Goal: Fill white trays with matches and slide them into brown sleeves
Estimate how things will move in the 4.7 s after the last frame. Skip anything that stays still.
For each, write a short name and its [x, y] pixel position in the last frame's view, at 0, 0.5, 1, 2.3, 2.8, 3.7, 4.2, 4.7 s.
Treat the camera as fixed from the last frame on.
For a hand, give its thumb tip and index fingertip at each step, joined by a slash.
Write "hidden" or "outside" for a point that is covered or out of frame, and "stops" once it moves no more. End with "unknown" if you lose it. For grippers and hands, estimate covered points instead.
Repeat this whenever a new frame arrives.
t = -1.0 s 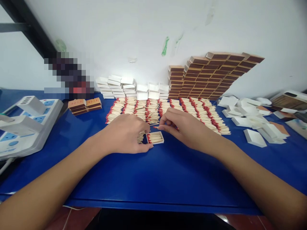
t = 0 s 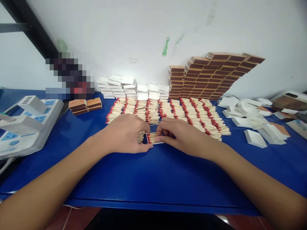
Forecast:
red-tipped match: hidden [155, 125] [155, 125] [154, 136] [154, 136] hidden hidden hidden
left hand: [149, 144]/[145, 138] [149, 144]/[146, 136] [149, 144]/[145, 137] [149, 143]/[145, 137] [149, 143]/[146, 137] [150, 143]/[145, 137] [228, 205]/[229, 183] unknown
right hand: [156, 137]/[161, 139] [159, 125]/[156, 127] [158, 125]/[157, 126] [160, 137]/[163, 139] [160, 137]/[163, 139] [158, 135]/[157, 137] [158, 137]/[158, 128] [146, 155]/[144, 132]

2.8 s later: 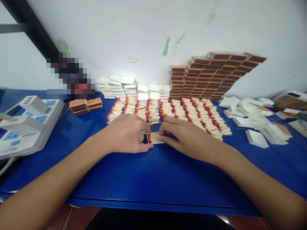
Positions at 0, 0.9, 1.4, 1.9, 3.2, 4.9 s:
white tray with matches: [154, 138] [154, 138] [155, 139] [155, 139] [155, 139] [157, 130]
left hand: [150, 143]/[146, 137] [150, 143]/[145, 137] [229, 206]/[230, 183] unknown
right hand: [160, 137]/[163, 139] [158, 135]/[157, 137] [158, 137]/[158, 128] [146, 155]/[144, 132] [154, 152]/[162, 134] [157, 139]/[162, 129]

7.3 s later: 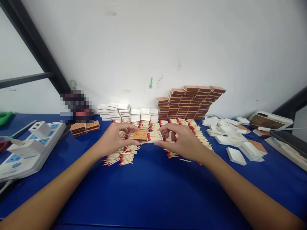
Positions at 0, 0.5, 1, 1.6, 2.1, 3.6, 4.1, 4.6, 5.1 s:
brown matchbox sleeve: [140, 135] [140, 137] [141, 138] [143, 131] [116, 118] [90, 123] stops
left hand: [141, 143]/[139, 132] [140, 145]/[139, 134] [142, 147]/[139, 135] [146, 139]/[140, 128] [117, 124]/[113, 116] [95, 132]/[90, 119] [95, 131]/[90, 119] unknown
right hand: [155, 143]/[160, 137] [154, 143]/[160, 136] [154, 143]/[160, 137] [147, 144]/[152, 122] [147, 147]/[149, 123] [149, 147]/[148, 141] [149, 147]/[147, 141] stops

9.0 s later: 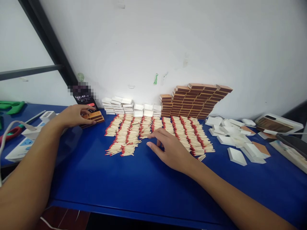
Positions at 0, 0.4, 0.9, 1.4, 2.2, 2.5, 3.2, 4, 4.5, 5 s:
brown matchbox sleeve: [95, 114] [95, 114] [95, 114] [95, 114] [97, 114] [99, 114] [102, 115] stops
left hand: [96, 122]/[93, 109] [97, 123]/[95, 110] [95, 124]/[92, 111] [93, 125]/[91, 115] [96, 124]/[93, 111] [98, 124]/[96, 111] [100, 124]/[99, 112] [98, 126]/[97, 112] [96, 126]/[94, 112] [98, 123]/[95, 118]

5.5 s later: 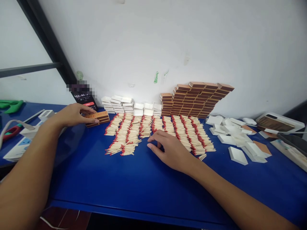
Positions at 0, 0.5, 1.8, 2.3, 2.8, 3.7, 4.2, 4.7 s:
empty white tray: [149, 105] [149, 105] [143, 113] [151, 147] stops
left hand: [99, 121]/[95, 115] [100, 105]/[96, 102] [134, 124]/[131, 121] [149, 154]/[146, 146] [156, 159]/[151, 144] [148, 151]/[147, 144] stops
right hand: [150, 144]/[148, 144] [151, 143]/[149, 142] [146, 114]/[147, 117] [161, 134]/[160, 135] [160, 135]/[161, 138] [160, 138]/[162, 141] [158, 139]/[160, 142] [158, 139]/[160, 143]

